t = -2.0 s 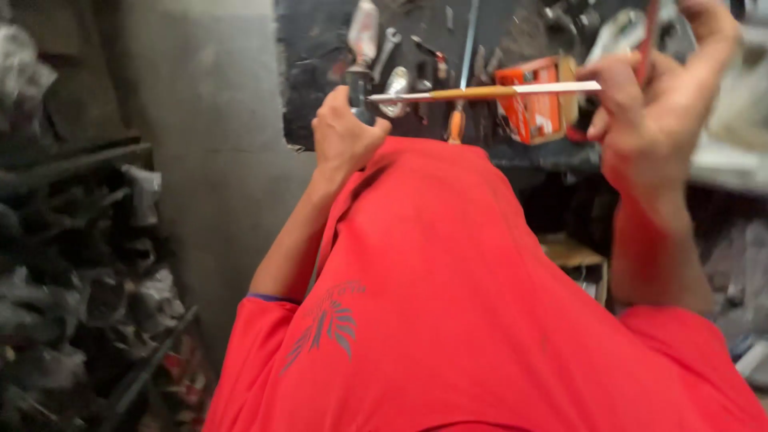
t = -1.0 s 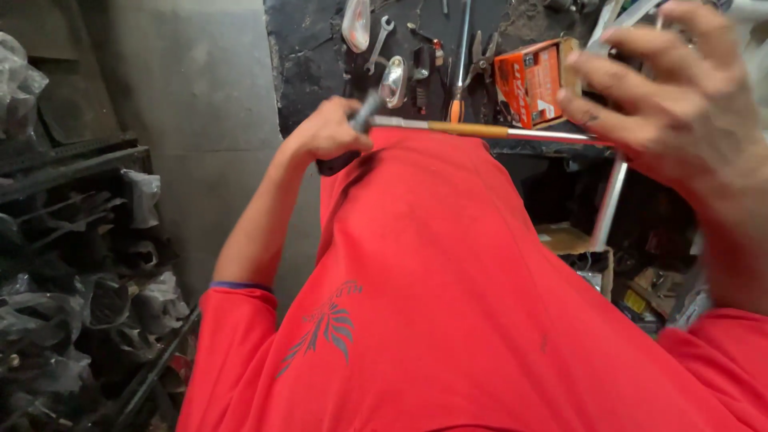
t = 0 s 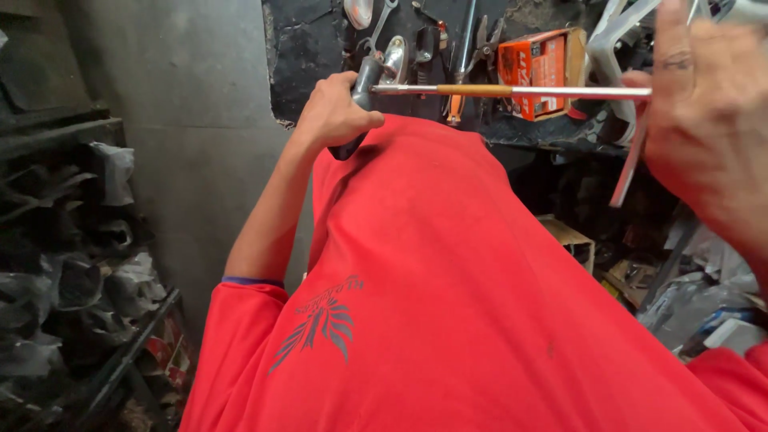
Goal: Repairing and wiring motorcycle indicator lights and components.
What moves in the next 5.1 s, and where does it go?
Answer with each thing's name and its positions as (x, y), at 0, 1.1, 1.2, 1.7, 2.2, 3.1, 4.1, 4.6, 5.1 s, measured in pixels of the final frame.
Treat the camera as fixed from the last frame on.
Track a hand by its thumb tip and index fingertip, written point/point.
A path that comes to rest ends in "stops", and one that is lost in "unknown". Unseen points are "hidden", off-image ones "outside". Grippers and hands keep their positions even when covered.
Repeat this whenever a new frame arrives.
T-handle socket wrench with orange grip: (494, 90) (510, 146) (508, 133) (489, 103) (489, 93) (498, 69) (514, 67) stops
black motorcycle indicator light with stalk and wires: (361, 98) (389, 90) (387, 91) (386, 75) (394, 65) (387, 40) (429, 53) (412, 80) (408, 109)
left hand: (376, 117)/(358, 104) (401, 111)/(393, 54) (403, 114)/(394, 59) (400, 100)/(384, 41) (404, 87)/(394, 20) (408, 60)/(400, 22) (444, 78)/(445, 35) (418, 102)/(428, 68) (412, 134)/(411, 112)
right hand: (641, 80)/outside (559, 180)/(539, 170) (555, 168)/(548, 165) (540, 143)/(541, 134) (533, 127)/(529, 115) (509, 112)/(510, 108) (456, 61)/(454, 37) (468, 33)/(470, 16) (455, 122)/(451, 85)

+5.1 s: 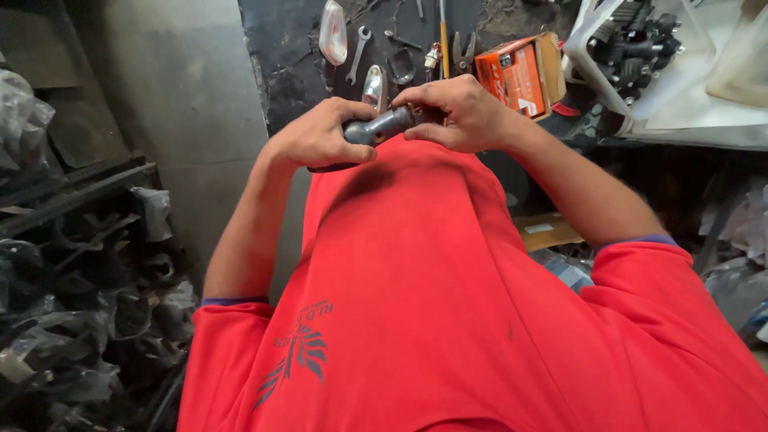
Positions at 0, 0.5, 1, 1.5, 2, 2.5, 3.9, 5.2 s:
black motorcycle indicator light with stalk and wires: (364, 132) (362, 174) (366, 186) (356, 188) (362, 184) (361, 171) (364, 142) (361, 151)
left hand: (370, 155)/(371, 134) (369, 197)/(378, 182) (372, 210)/(378, 199) (360, 214)/(369, 200) (371, 209)/(385, 179) (405, 185)/(399, 186) (420, 190)/(416, 180) (425, 209)/(418, 200)
right hand: (411, 138)/(399, 103) (425, 178)/(416, 148) (437, 183)/(432, 160) (453, 176)/(447, 152) (433, 202)/(424, 167) (434, 189)/(434, 170) (440, 191)/(436, 169) (453, 214)/(451, 194)

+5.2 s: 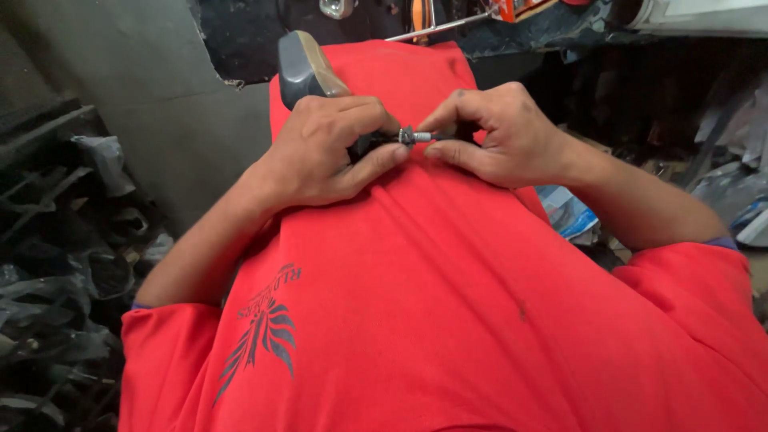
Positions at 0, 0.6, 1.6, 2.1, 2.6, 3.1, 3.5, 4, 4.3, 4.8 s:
black motorcycle indicator light with stalk and wires: (307, 74) (309, 76) (295, 90) (309, 85) (237, 97) (321, 92) (272, 85) (272, 82) (250, 114) (320, 37)
left hand: (397, 149)/(388, 137) (409, 155)/(405, 136) (398, 151)/(392, 139) (383, 159)/(371, 159) (278, 95)/(280, 109) (353, 84)/(354, 86) (377, 108)/(367, 114) (383, 129)/(372, 130) (382, 134)/(362, 128) (385, 120)/(380, 103)
right hand: (433, 152)/(429, 127) (437, 146)/(444, 142) (411, 162)/(412, 129) (425, 157)/(433, 145) (533, 52)/(543, 43) (423, 39)/outside (383, 121)/(389, 95) (395, 124)/(401, 112) (403, 126)/(408, 113) (422, 112)/(410, 81)

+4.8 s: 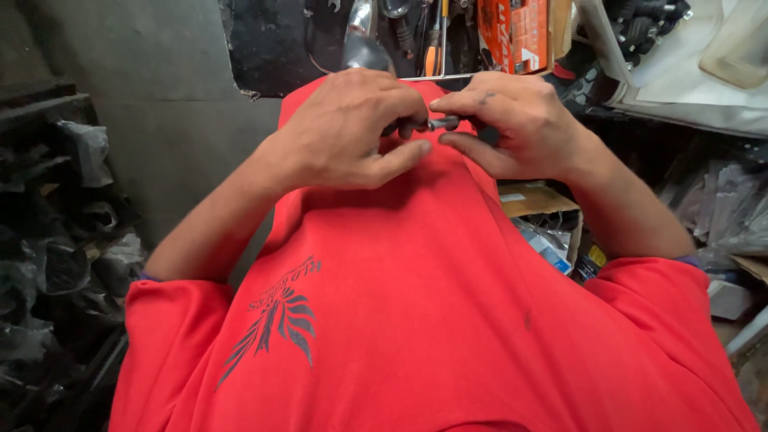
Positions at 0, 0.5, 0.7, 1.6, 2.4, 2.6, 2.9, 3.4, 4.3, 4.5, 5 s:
black motorcycle indicator light with stalk and wires: (366, 60) (375, 58) (358, 62) (386, 59) (344, 68) (341, 66) (309, 56) (334, 73) (351, 68) (385, 60) (380, 87)
left hand: (413, 142)/(410, 126) (437, 148)/(415, 134) (432, 153)/(410, 144) (429, 170)/(416, 154) (410, 122)/(387, 127) (392, 111)/(368, 119) (347, 90)/(325, 106) (367, 116)/(333, 128) (385, 138)/(382, 136) (410, 141)/(408, 135) (416, 198)/(377, 196)
right hand: (445, 139)/(441, 110) (456, 145)/(466, 134) (469, 152)/(483, 144) (455, 167)/(461, 168) (462, 114)/(460, 131) (454, 113)/(453, 136) (491, 117)/(457, 116) (455, 103)/(444, 90) (521, 143)/(522, 120) (505, 139)/(512, 122) (439, 205)/(450, 198)

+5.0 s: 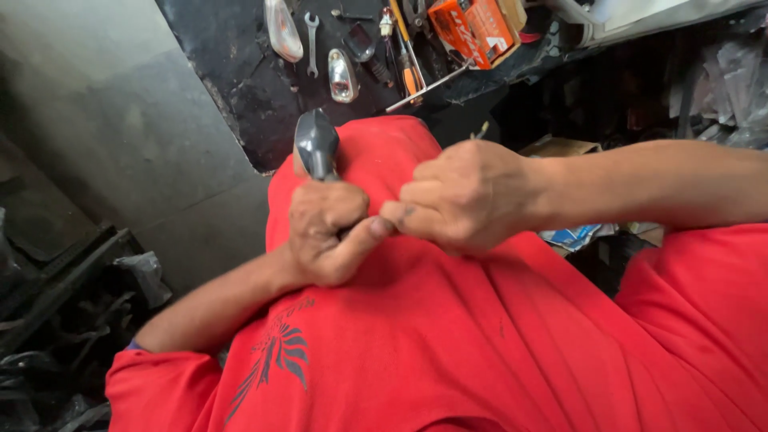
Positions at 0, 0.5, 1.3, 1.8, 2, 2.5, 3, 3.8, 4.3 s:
black motorcycle indicator light with stalk and wires: (316, 144) (300, 147) (319, 139) (363, 119) (334, 125) (331, 126) (324, 127) (297, 133) (386, 109)
left hand: (383, 222)/(350, 232) (402, 237)/(344, 257) (442, 194)/(422, 195) (436, 199)/(400, 226) (431, 199)/(393, 228) (424, 199)/(385, 227) (420, 191)/(382, 221) (371, 146)/(373, 128) (398, 155)/(408, 144)
right hand: (404, 221)/(412, 211) (484, 237)/(474, 221) (466, 182)/(460, 169) (474, 202)/(460, 198) (480, 199)/(464, 196) (486, 190)/(467, 189) (504, 171)/(483, 166) (421, 132)/(422, 112) (407, 136)/(415, 115)

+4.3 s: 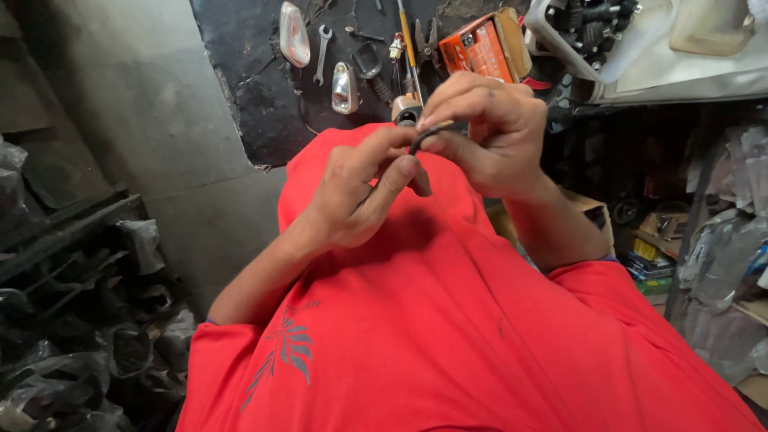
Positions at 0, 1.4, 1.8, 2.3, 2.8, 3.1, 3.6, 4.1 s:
black motorcycle indicator light with stalk and wires: (407, 113) (352, 109) (354, 127) (354, 152) (336, 152) (348, 149) (356, 151) (327, 153)
left hand: (410, 158)/(422, 150) (323, 48)/(325, 46) (310, 50)/(318, 45) (276, 30)/(316, 52) (241, 22)/(288, 72) (200, 57)/(263, 89) (183, 100)/(233, 100) (171, 51)/(223, 89)
right hand: (422, 142)/(433, 123) (402, 120)/(413, 114) (410, 134)/(410, 134) (381, 167)/(397, 173) (367, 183)/(380, 175) (383, 184)/(383, 168) (369, 175)/(374, 163) (349, 178)/(357, 171)

